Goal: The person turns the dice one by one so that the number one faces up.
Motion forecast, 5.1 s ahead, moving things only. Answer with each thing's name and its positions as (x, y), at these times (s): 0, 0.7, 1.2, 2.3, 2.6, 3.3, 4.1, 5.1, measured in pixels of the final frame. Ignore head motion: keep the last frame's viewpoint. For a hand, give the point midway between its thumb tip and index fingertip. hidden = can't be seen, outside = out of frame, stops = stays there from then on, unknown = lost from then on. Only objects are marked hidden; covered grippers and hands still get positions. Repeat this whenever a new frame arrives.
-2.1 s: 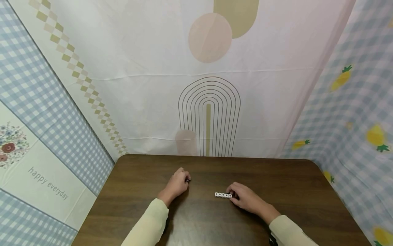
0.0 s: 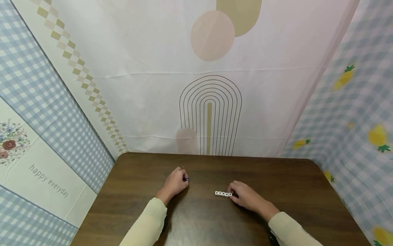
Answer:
dark purple die: (186, 180) (187, 180) (187, 181) (189, 181) (189, 181) (189, 181) (198, 187) (214, 193)
left hand: (188, 181) (188, 180) (188, 182) (191, 182) (191, 183) (192, 182) (200, 188) (215, 193)

